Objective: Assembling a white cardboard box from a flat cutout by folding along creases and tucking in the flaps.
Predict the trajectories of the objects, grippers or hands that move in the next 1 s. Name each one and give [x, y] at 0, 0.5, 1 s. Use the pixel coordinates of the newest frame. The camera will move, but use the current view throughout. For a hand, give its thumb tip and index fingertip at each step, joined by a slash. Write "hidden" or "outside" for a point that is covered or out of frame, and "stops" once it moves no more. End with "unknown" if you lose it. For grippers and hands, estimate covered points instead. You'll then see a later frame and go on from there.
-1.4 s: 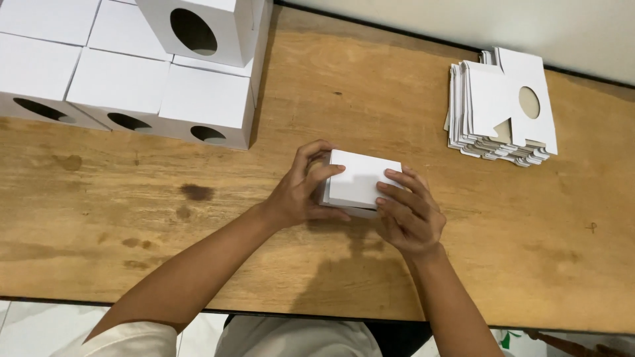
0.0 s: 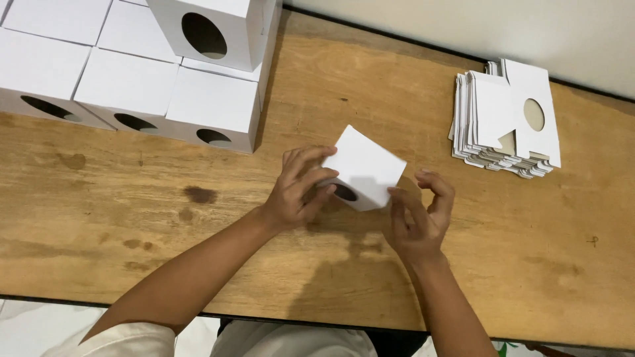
left hand: [334, 188]/[339, 175] [341, 185]/[346, 178] [342, 196]/[344, 196]
right hand: [399, 191]/[392, 191] [387, 189]/[383, 182] [391, 189]/[383, 197]

